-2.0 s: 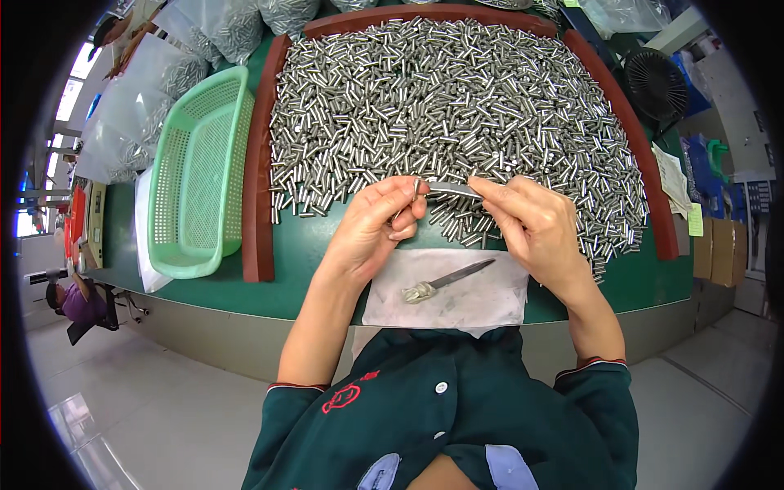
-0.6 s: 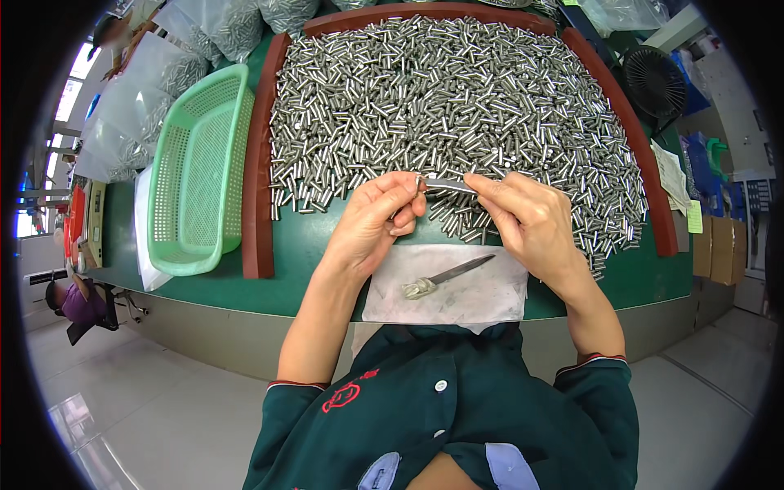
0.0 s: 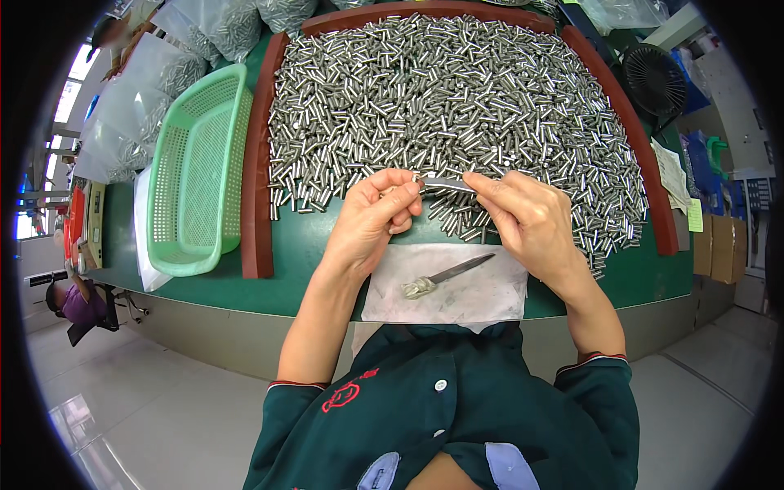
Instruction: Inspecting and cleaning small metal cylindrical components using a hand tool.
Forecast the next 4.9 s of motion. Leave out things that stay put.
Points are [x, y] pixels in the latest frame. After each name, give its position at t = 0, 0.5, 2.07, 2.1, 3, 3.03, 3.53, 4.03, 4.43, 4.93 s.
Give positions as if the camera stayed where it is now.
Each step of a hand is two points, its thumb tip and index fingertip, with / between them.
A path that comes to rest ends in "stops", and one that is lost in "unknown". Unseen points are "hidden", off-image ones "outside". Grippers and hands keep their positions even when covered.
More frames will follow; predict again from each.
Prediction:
flat metal file: [454, 183] [452, 183] [457, 177] [460, 172] [455, 183] [455, 183] [454, 183] [453, 183] [458, 177] [468, 172]

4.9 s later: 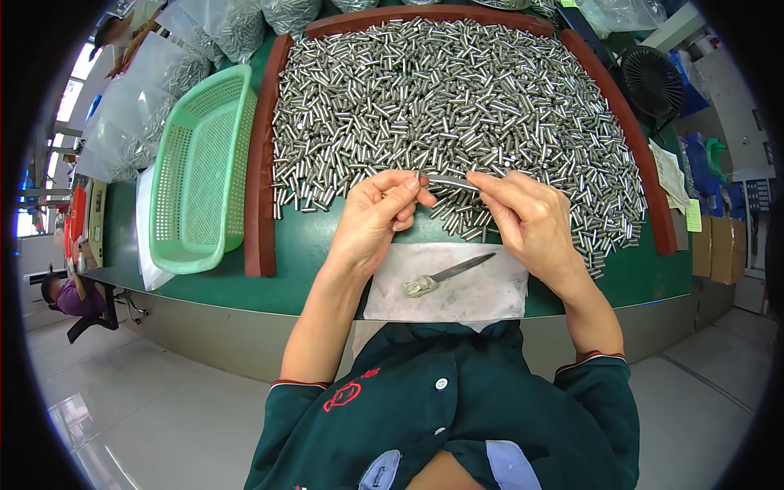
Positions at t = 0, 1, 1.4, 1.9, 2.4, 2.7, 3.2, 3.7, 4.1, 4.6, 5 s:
flat metal file: [469, 172] [489, 162] [459, 172] [447, 189] [446, 187] [445, 188] [444, 189] [459, 171] [460, 185] [394, 224] [394, 224]
small metal cylindrical pins: [419, 179] [414, 175] [413, 176] [422, 178] [422, 178] [424, 181] [421, 181] [352, 163] [377, 215] [376, 225] [377, 225]
left hand: [414, 179]/[426, 183] [410, 175]/[426, 176] [417, 180]/[423, 179] [416, 181]/[421, 180] [420, 184]/[424, 179] [423, 188]/[423, 181] [423, 190]/[420, 184] [350, 164]/[354, 164] [375, 217]/[368, 221] [374, 231]/[366, 235] [375, 231]/[367, 237]

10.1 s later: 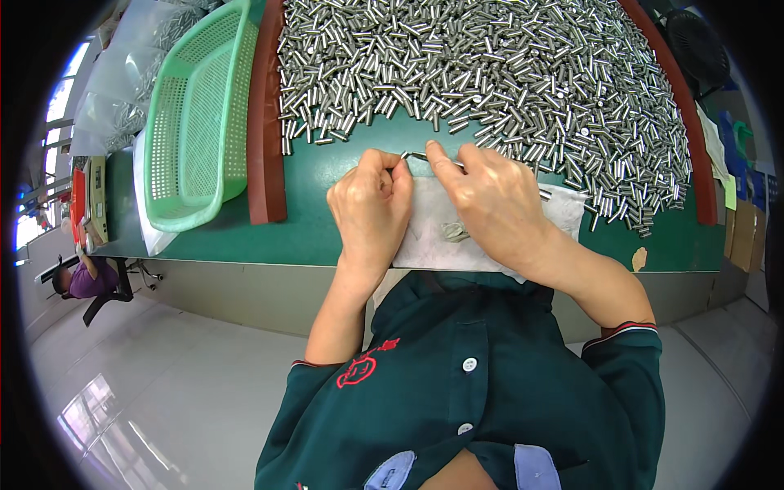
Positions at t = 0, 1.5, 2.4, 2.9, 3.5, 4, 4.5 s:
flat metal file: [424, 157] [424, 157] [424, 157] [428, 142] stops
left hand: [398, 166]/[395, 172] [399, 167]/[394, 172] [400, 164]/[394, 171] [387, 159]/[383, 165] [394, 152]/[402, 146] stops
right hand: [460, 181]/[444, 149] [459, 178]/[443, 146] [460, 178]/[443, 145] [460, 158]/[443, 134] [452, 163]/[437, 142] stops

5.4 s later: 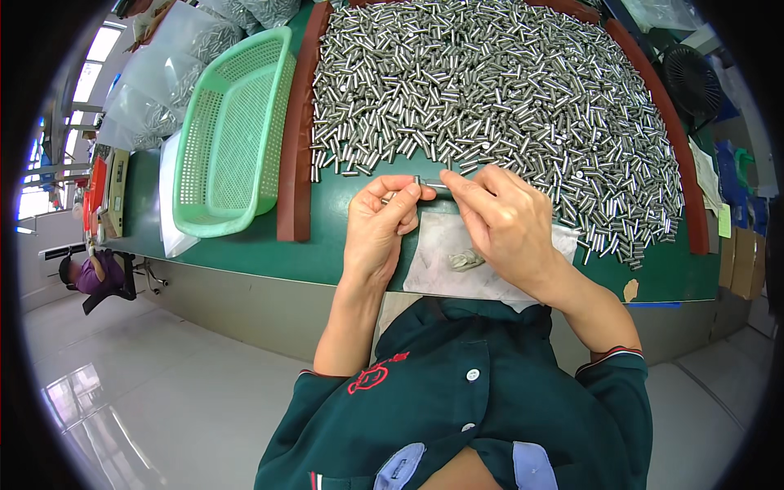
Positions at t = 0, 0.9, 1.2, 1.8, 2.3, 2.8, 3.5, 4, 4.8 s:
flat metal file: [439, 186] [435, 183] [435, 184] [436, 183] [436, 184] [446, 175] [433, 184] [432, 185] [466, 158]
small metal cylindrical pins: [416, 181] [413, 179] [414, 179] [413, 180] [414, 181] [406, 181] [409, 182] [407, 186] [401, 183]
left hand: [412, 186]/[413, 181] [405, 183]/[412, 178] [406, 184]/[413, 179] [408, 184]/[412, 178] [411, 185]/[411, 183] [401, 185]/[406, 177] [401, 182]/[411, 180] stops
right hand: [463, 200]/[450, 178] [460, 197]/[446, 176] [459, 199]/[446, 177] [460, 198]/[448, 176] [460, 199]/[447, 177] [469, 190]/[455, 169] [456, 197]/[444, 178] [454, 198]/[443, 178] [481, 171]/[471, 152]

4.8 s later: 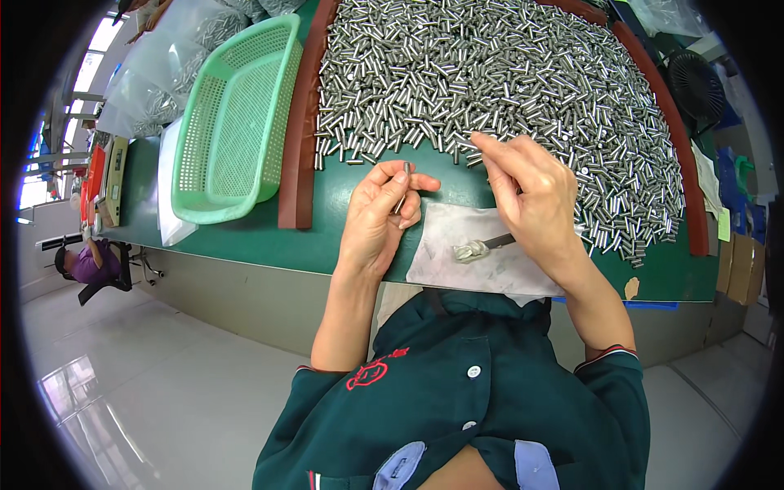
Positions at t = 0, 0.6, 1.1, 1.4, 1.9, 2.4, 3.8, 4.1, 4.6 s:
flat metal file: [474, 149] [466, 152] [466, 153] [465, 153] [715, 291] hidden hidden hidden hidden
small metal cylindrical pins: [407, 173] [405, 172] [408, 173] [409, 175] [405, 174] [402, 175] hidden [387, 157] [391, 165]
left hand: [401, 170]/[411, 167] [394, 164]/[413, 168] [400, 170]/[412, 168] [404, 174]/[410, 170] [398, 173]/[406, 169] [397, 173]/[407, 170] [371, 160]/[387, 143] [379, 165]/[395, 145] [381, 163]/[405, 150]
right hand: [489, 163]/[479, 144] [490, 165]/[476, 144] [484, 168]/[474, 148] [483, 169]/[472, 148] [732, 290]/[739, 260] [637, 347]/[641, 341] [651, 278]/[649, 275] [674, 257]/[672, 251] [671, 304]/[673, 299]

